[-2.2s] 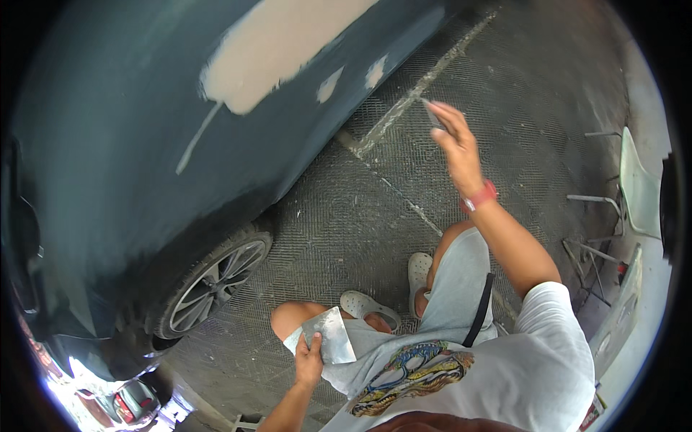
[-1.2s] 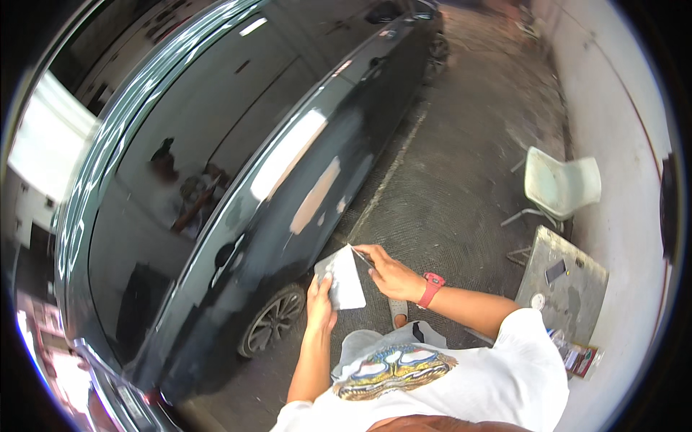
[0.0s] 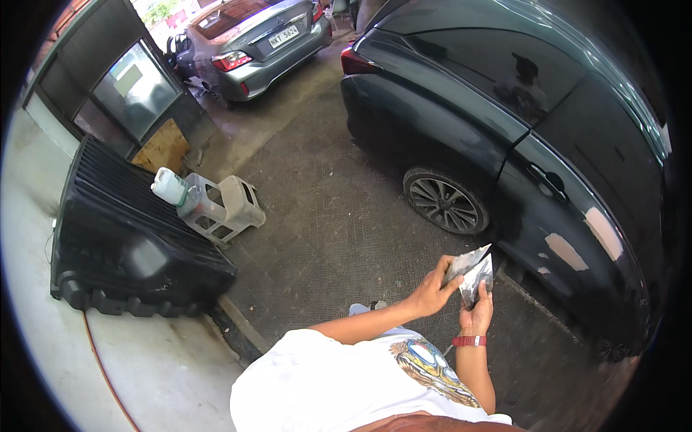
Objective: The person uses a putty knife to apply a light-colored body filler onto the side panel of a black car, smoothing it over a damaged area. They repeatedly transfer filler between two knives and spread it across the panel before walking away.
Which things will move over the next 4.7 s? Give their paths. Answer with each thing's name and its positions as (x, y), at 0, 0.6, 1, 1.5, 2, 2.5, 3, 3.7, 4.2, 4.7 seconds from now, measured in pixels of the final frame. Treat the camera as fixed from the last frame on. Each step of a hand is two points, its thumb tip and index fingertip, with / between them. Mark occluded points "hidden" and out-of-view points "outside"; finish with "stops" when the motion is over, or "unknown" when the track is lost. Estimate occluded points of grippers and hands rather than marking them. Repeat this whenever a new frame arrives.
flat metal putty knife: (465, 265) (479, 302) (492, 284) (511, 276) (506, 286) (485, 293) (485, 294) (462, 300) (476, 296) (500, 355)
flat metal putty knife: (477, 281) (506, 298) (524, 284) (490, 314) (530, 306) (502, 309) (489, 328) (479, 312) (492, 311) (533, 388)
left hand: (462, 277)/(459, 256) (478, 323)/(484, 294) (497, 302)/(485, 297) (495, 307)/(497, 275) (504, 294)/(502, 282) (491, 310)/(486, 306) (477, 302)/(480, 296) (465, 313)/(463, 311) (476, 317)/(473, 310) (505, 353)/(506, 347)
right hand: (483, 282)/(484, 277) (512, 299)/(524, 282) (526, 286)/(532, 275) (501, 314)/(500, 291) (536, 311)/(533, 307) (512, 310)/(517, 303) (495, 329)/(486, 324) (491, 315)/(497, 315) (494, 316)/(501, 318) (532, 388)/(537, 384)

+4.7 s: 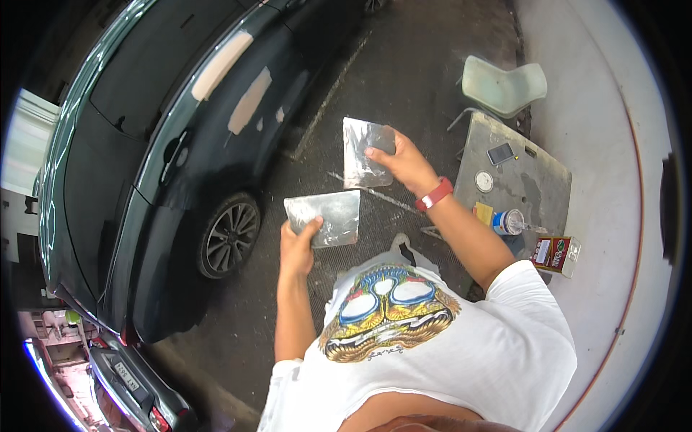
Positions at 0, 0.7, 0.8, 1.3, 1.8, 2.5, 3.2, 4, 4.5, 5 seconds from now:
flat metal putty knife: (324, 218) (359, 154) (369, 155) (364, 163) (375, 158) (356, 176) (383, 155) (387, 184) (375, 155) (317, 158)
flat metal putty knife: (367, 152) (379, 155) (408, 152) (390, 158) (428, 154) (389, 162) (419, 172) (411, 171) (401, 169) (363, 117)
left hand: (319, 216)/(316, 210) (386, 166)/(385, 161) (390, 160)/(386, 153) (383, 152)/(388, 151) (406, 164)/(396, 149) (405, 177)/(395, 164) (405, 154)/(399, 148) (406, 183)/(403, 190) (367, 157)/(366, 151) (308, 157)/(310, 155)
right hand: (364, 157)/(363, 145) (410, 172)/(400, 157) (420, 160)/(417, 147) (429, 155)/(415, 155) (443, 145)/(453, 144) (415, 157)/(422, 139) (437, 152)/(425, 153) (418, 156)/(421, 148) (408, 146)/(398, 152) (349, 119)/(360, 113)

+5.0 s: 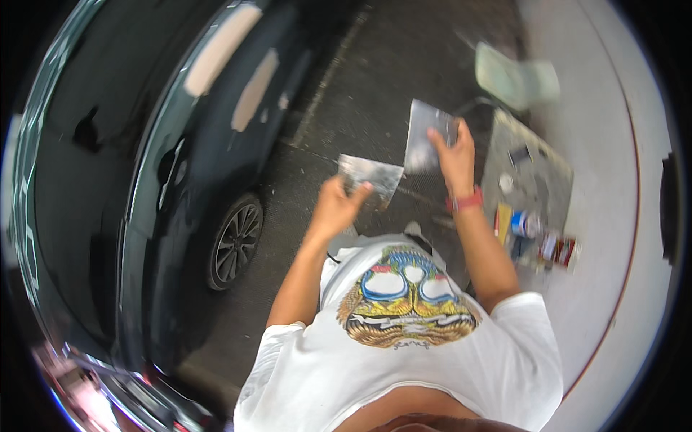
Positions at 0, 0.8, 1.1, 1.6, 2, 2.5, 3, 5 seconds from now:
flat metal putty knife: (371, 179) (364, 139) (416, 171) (480, 198) (476, 194) hidden hidden hidden
flat metal putty knife: (429, 138) (425, 161) (422, 171) (483, 198) (477, 193) hidden hidden hidden
smartphone: (519, 154) (519, 154) (519, 154) (519, 154) (518, 154) (510, 169) (491, 105) outside
left hand: (371, 186)/(368, 180) (384, 141)/(382, 137) (427, 167)/(414, 172) (304, 217)/(291, 214) (325, 199)/(313, 201) (334, 100)/(324, 106) (382, 21)/(374, 27) outside
right hand: (419, 142)/(428, 134) (444, 160)/(451, 152) (451, 176)/(448, 173) (498, 198)/(508, 200) (499, 154)/(514, 169) (498, 171)/(511, 193) (487, 108)/(493, 130) outside

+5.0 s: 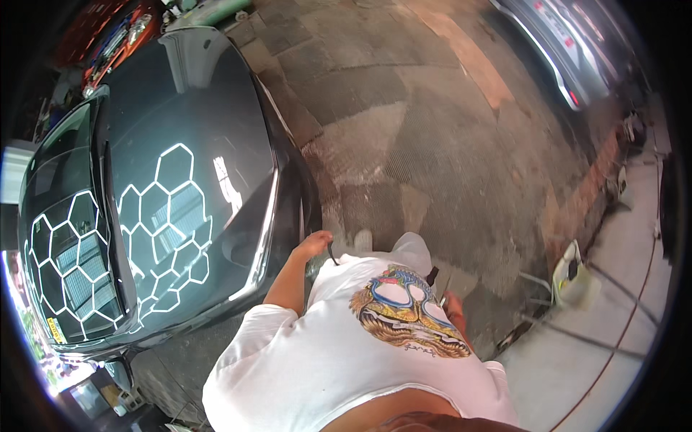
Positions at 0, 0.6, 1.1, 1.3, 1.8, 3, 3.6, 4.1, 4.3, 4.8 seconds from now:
smartphone: (444, 298) (468, 118) (392, 21) (385, 27) outside (151, 42) (108, 79) (101, 90) (89, 93) (79, 97)
left hand: (330, 237)/(331, 238) (335, 189)/(333, 189) (297, 104)/(296, 112) (260, 52)/(261, 58) (220, 20)/(221, 27) (138, 90)/(143, 91) (109, 123)/(113, 122) (88, 143)/(90, 143) (89, 135)/(91, 135) (83, 138)/(84, 138)
right hand: (448, 289)/(453, 293) (463, 108)/(478, 113) (393, 22)/(404, 24) (390, 34)/(393, 38) outside (152, 44)/(160, 40) (111, 79)/(115, 74) (103, 91)/(109, 85) (91, 95)/(95, 90) (81, 98)/(85, 93)

